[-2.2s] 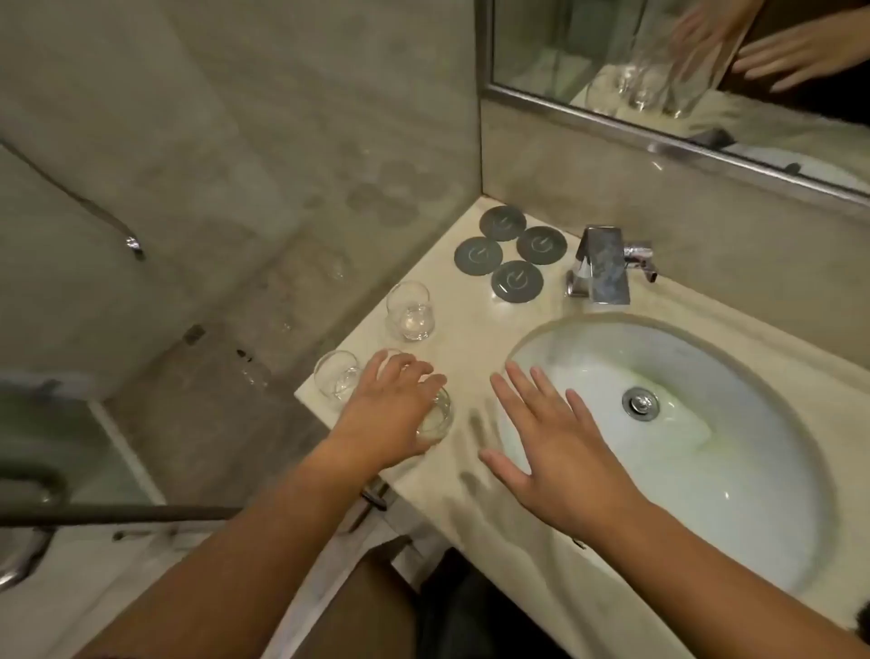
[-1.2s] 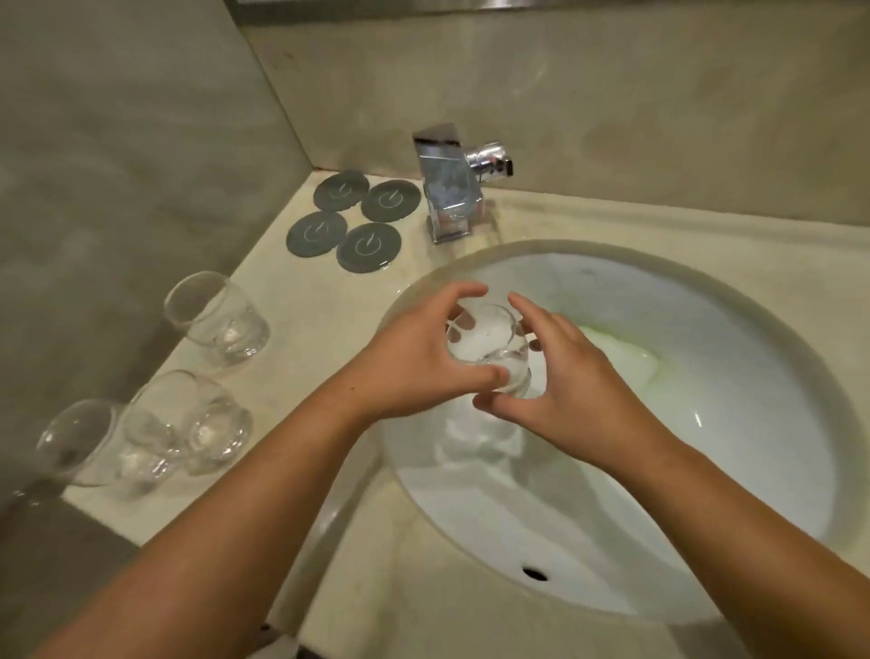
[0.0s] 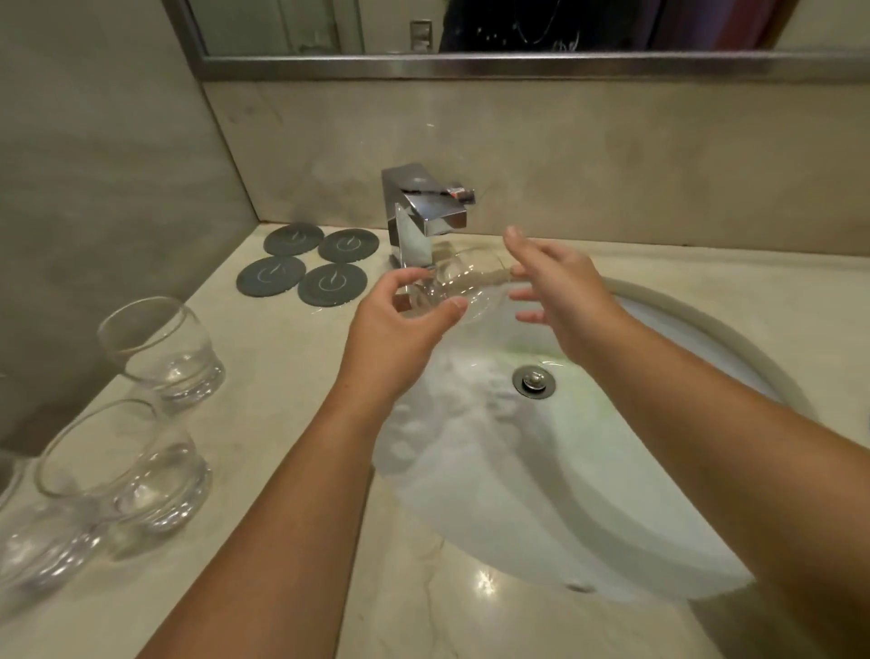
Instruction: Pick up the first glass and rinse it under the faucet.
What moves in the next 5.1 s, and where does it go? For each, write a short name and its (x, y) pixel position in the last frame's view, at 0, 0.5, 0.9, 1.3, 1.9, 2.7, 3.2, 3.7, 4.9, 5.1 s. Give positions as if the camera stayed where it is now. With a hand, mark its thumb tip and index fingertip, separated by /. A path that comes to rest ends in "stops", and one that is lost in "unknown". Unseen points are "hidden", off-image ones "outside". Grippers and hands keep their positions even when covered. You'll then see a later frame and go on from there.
clear drinking glass: (459, 284) (444, 281) (442, 283) (443, 281) (443, 282) (457, 306) (456, 304) (452, 294) (454, 282) (453, 278)
left hand: (465, 297)/(433, 275) (456, 300)/(420, 267) (459, 295)/(421, 266) (457, 297)/(420, 267) (457, 295)/(422, 266) (470, 279)/(426, 252) (470, 277)/(422, 251) (449, 261)/(415, 250) (427, 257)/(431, 271) (425, 250)/(436, 270)
right hand: (506, 225)/(506, 246) (464, 189)/(462, 193) (475, 189)/(465, 195) (481, 189)/(468, 195) (480, 192)/(486, 193) (448, 344)/(475, 269) (442, 347)/(463, 277) (436, 319)/(460, 280) (463, 296)/(485, 249) (450, 277)/(475, 237)

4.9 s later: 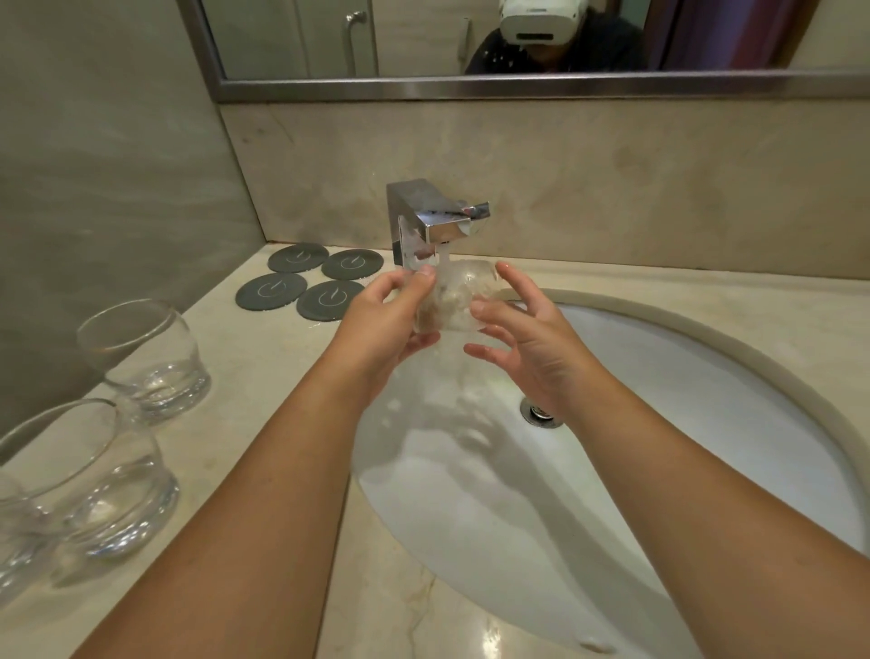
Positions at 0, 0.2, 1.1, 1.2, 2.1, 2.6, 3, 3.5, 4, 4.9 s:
left hand: (429, 268)/(434, 285) (427, 260)/(438, 284) (469, 295)/(445, 269) (474, 309)/(447, 264) (470, 293)/(443, 261) (472, 298)/(434, 261) (469, 307)/(435, 254) (472, 299)/(442, 251) (456, 287)/(435, 259) (450, 298)/(426, 256)
right hand: (466, 309)/(489, 264) (452, 289)/(480, 251) (469, 293)/(467, 285) (466, 286)/(459, 290) (470, 270)/(465, 269) (468, 267)/(476, 264) (467, 275)/(479, 265) (469, 273)/(478, 251) (457, 282)/(471, 263) (468, 275)/(495, 257)

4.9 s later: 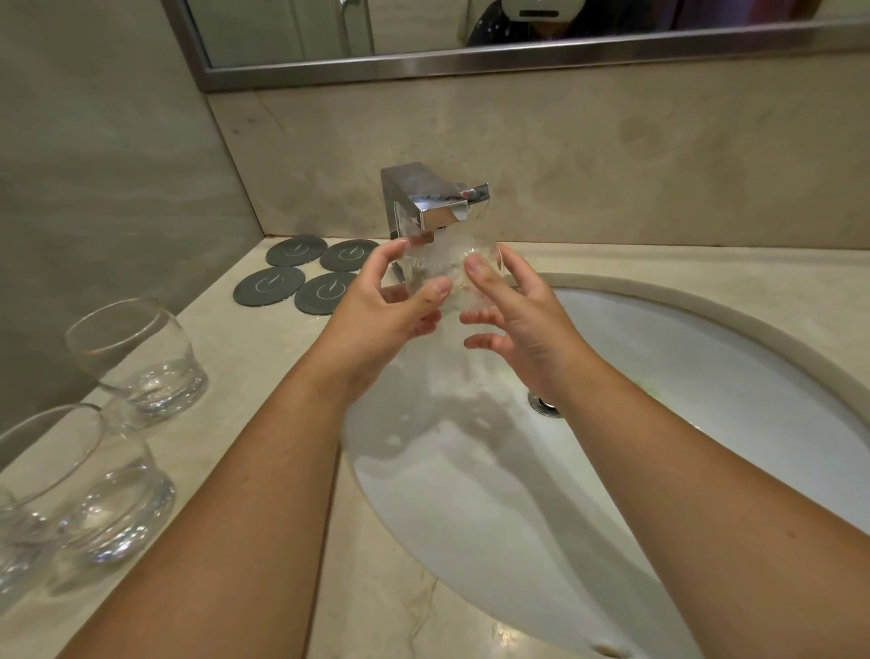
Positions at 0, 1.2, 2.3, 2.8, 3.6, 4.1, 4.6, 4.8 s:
left hand: (450, 286)/(424, 244) (465, 284)/(444, 245) (446, 277)/(423, 239) (461, 287)/(429, 232) (450, 273)/(427, 244) (456, 282)/(428, 245) (459, 285)/(428, 238) (449, 267)/(426, 246)
right hand: (468, 261)/(497, 241) (470, 243)/(486, 234) (460, 265)/(490, 249) (464, 263)/(494, 247) (468, 259)/(495, 244) (469, 257)/(492, 246) (475, 249)/(489, 247) (471, 249)/(487, 245)

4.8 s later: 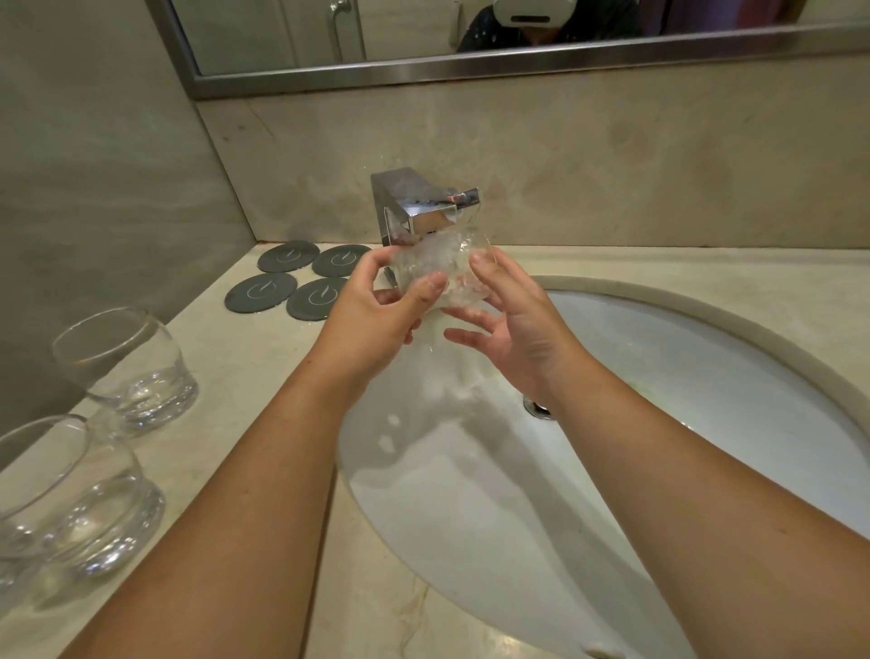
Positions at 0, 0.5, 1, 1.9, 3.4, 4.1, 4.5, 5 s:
clear drinking glass: (440, 269) (434, 271) (434, 270) (442, 277) (438, 273) (455, 293) (451, 295) (449, 284)
left hand: (440, 271)/(417, 251) (446, 276)/(416, 250) (451, 283)/(418, 245) (448, 277)/(425, 253) (452, 283)/(419, 241) (447, 288)/(415, 240) (441, 277)/(412, 242) (432, 281)/(413, 258)
right hand: (461, 253)/(477, 249) (458, 262)/(483, 255) (456, 264)/(483, 253) (461, 263)/(486, 246) (460, 259)/(486, 251) (475, 274)/(470, 289) (471, 263)/(469, 280) (453, 271)/(451, 289)

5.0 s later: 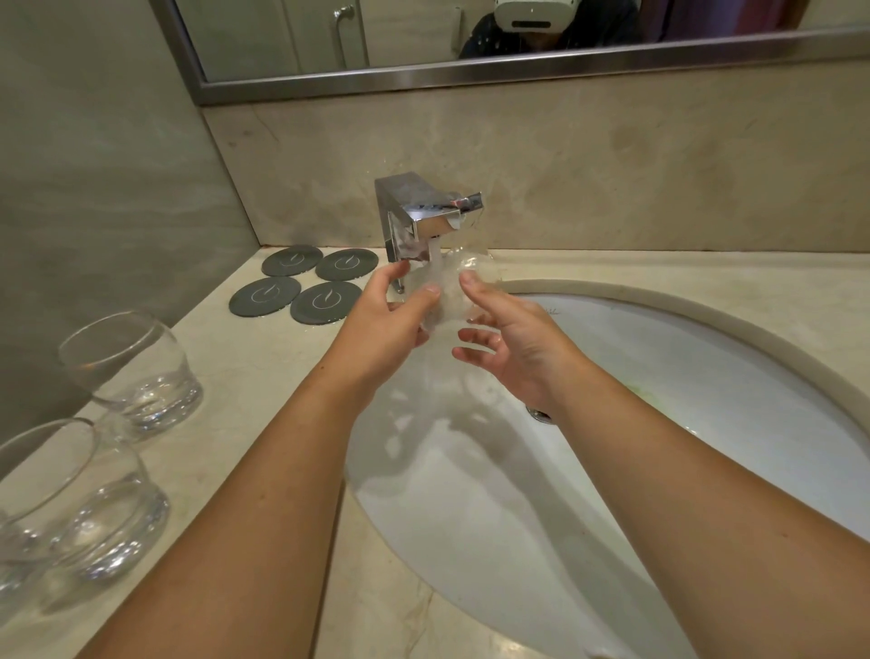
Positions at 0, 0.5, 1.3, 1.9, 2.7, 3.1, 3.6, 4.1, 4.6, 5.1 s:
clear drinking glass: (453, 288) (464, 298) (450, 305) (465, 296) (476, 298) stops
left hand: (435, 285)/(417, 262) (447, 297)/(434, 295) (438, 275)/(415, 276) (473, 287)/(422, 260) (497, 302)/(445, 274) (503, 298)/(456, 273) (495, 326)/(469, 271) (506, 306)/(462, 274) (504, 297)/(463, 275) (493, 317)/(459, 274)
right hand: (456, 276)/(454, 293) (451, 275)/(465, 285) (470, 262)/(444, 309) (493, 273)/(471, 298) (507, 265)/(481, 293) (499, 278)/(488, 289) (509, 268)/(485, 297) (515, 263)/(493, 277) (514, 271)/(495, 280) (514, 262)/(478, 300)

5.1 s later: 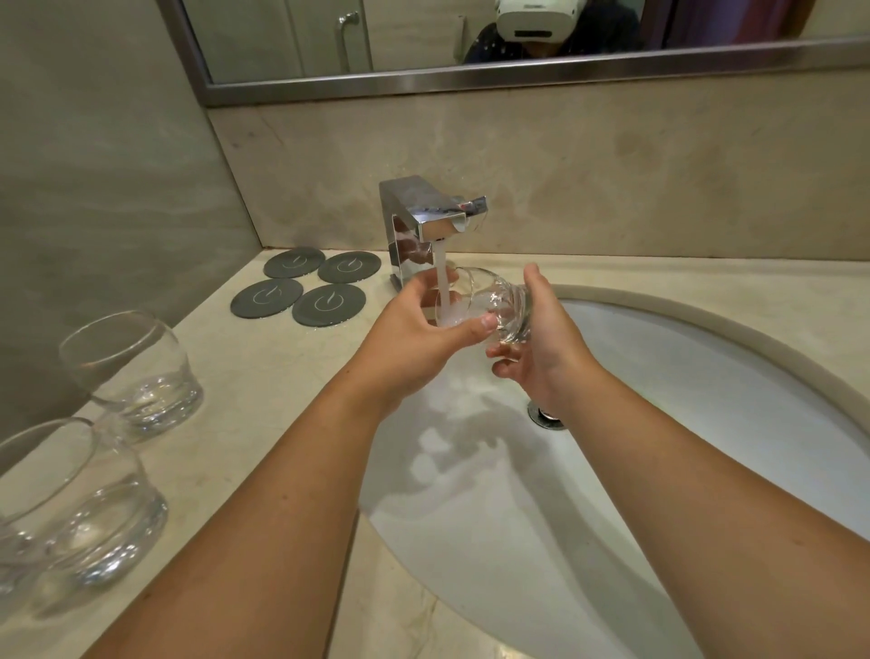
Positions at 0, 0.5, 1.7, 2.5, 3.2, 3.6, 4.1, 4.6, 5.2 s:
left hand: (498, 321)/(463, 277) (502, 296)/(457, 286) (501, 305)/(459, 276) (499, 298)/(462, 281) (496, 303)/(466, 280) (496, 313)/(457, 272) (494, 293)/(467, 296) (510, 301)/(471, 281) (504, 319)/(467, 274)
right hand: (518, 266)/(482, 304) (500, 280)/(484, 290) (509, 271)/(492, 283) (503, 280)/(492, 284) (514, 278)/(501, 272) (516, 270)/(484, 297) (508, 275)/(492, 277) (509, 280)/(495, 290) (511, 273)/(495, 288)

